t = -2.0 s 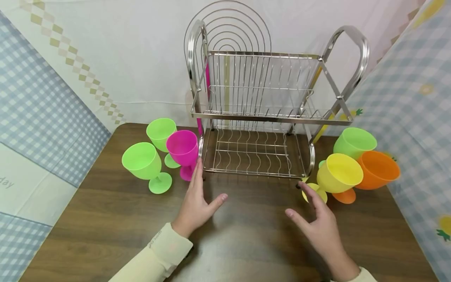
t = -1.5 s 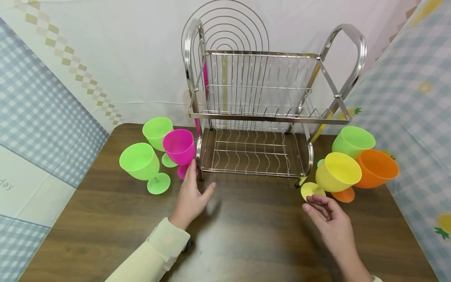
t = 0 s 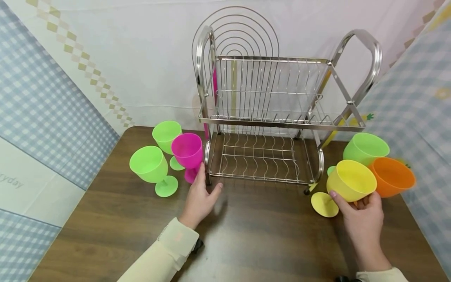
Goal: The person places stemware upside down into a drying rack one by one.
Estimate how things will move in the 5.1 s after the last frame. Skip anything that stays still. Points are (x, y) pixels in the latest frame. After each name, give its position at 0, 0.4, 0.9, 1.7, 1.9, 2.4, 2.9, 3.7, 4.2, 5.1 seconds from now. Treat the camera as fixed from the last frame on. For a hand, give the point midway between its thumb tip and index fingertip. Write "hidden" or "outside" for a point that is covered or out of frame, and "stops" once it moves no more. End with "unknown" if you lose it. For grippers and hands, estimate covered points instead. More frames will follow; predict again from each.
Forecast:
yellow plastic goblet: (346, 185) (340, 189) (315, 193) (271, 212) (270, 212) (271, 206) (273, 196) (280, 198) (304, 190) (336, 134)
left hand: (213, 172) (213, 172) (222, 177) (260, 208) (261, 210) (258, 207) (253, 199) (255, 200) (208, 171) (211, 165)
right hand: (345, 186) (339, 191) (314, 195) (272, 214) (270, 214) (275, 214) (287, 208) (279, 200) (303, 194) (337, 142)

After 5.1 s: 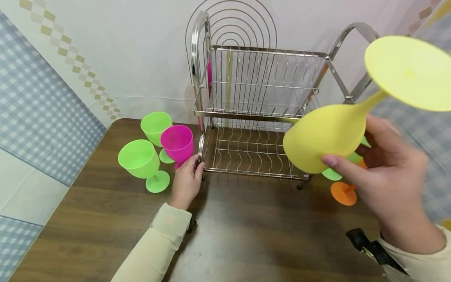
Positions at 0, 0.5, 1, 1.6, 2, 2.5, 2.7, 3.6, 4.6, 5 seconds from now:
yellow plastic goblet: (338, 131) (337, 94) (336, 61) (328, 71) (322, 83) stops

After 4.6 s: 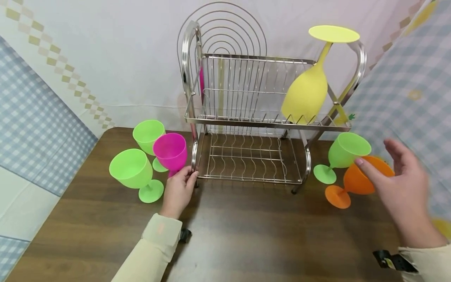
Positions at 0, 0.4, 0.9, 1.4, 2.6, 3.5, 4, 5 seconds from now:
orange plastic goblet: (362, 179) (362, 179) (362, 179) (360, 177) (364, 182) (341, 184) (321, 180) (293, 187)
left hand: (199, 172) (199, 172) (199, 173) (199, 173) (197, 170) (209, 173) (227, 179) (253, 190)
right hand: (373, 148) (379, 161) (375, 168) (372, 174) (361, 186) (341, 187) (323, 188) (296, 195)

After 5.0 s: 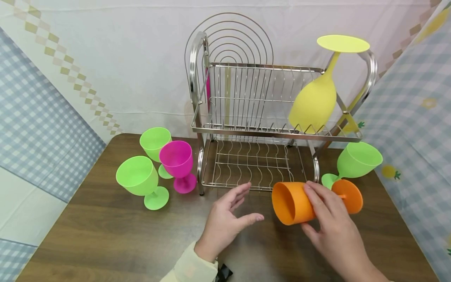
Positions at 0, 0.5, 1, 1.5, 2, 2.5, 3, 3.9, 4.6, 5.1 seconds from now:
orange plastic goblet: (302, 202) (282, 210) (280, 211) (280, 202) (277, 199) (282, 202) (283, 202) (290, 202) (289, 205) (285, 206)
left hand: (259, 199) (268, 209) (269, 210) (263, 203) (259, 201) (261, 202) (263, 203) (262, 202) (247, 192) (216, 173)
right hand: (304, 206) (286, 213) (281, 213) (292, 209) (297, 210) (296, 201) (290, 197) (294, 198) (291, 200) (286, 201)

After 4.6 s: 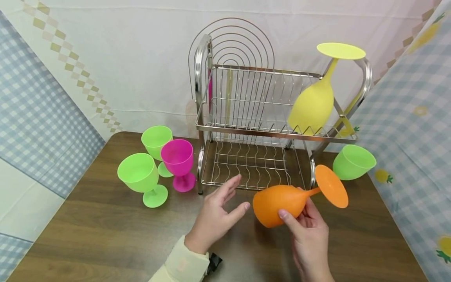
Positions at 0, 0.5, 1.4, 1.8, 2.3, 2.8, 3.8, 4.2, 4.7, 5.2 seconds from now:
orange plastic goblet: (287, 204) (282, 205) (278, 202) (280, 196) (287, 189) (290, 183) (292, 162) (293, 153) (296, 139) (297, 134)
left hand: (247, 190) (216, 172) (202, 168) stops
right hand: (289, 199) (284, 200) (279, 197) (281, 191) (290, 184) (292, 178) (291, 157) (293, 149) (295, 134) (296, 130)

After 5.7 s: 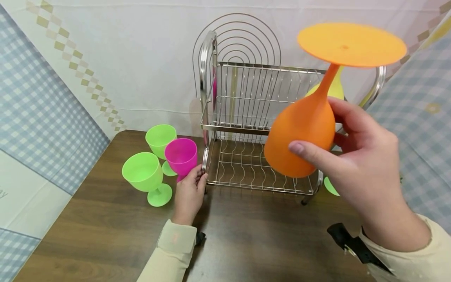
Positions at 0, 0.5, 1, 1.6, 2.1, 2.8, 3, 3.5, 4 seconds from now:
orange plastic goblet: (306, 128) (299, 116) (294, 110) (295, 103) (296, 99) (292, 90) (293, 90) (290, 88) (288, 83)
right hand: (305, 123) (298, 113) (293, 103) (294, 96) (294, 91) (290, 84) (290, 82) (288, 81) (285, 76)

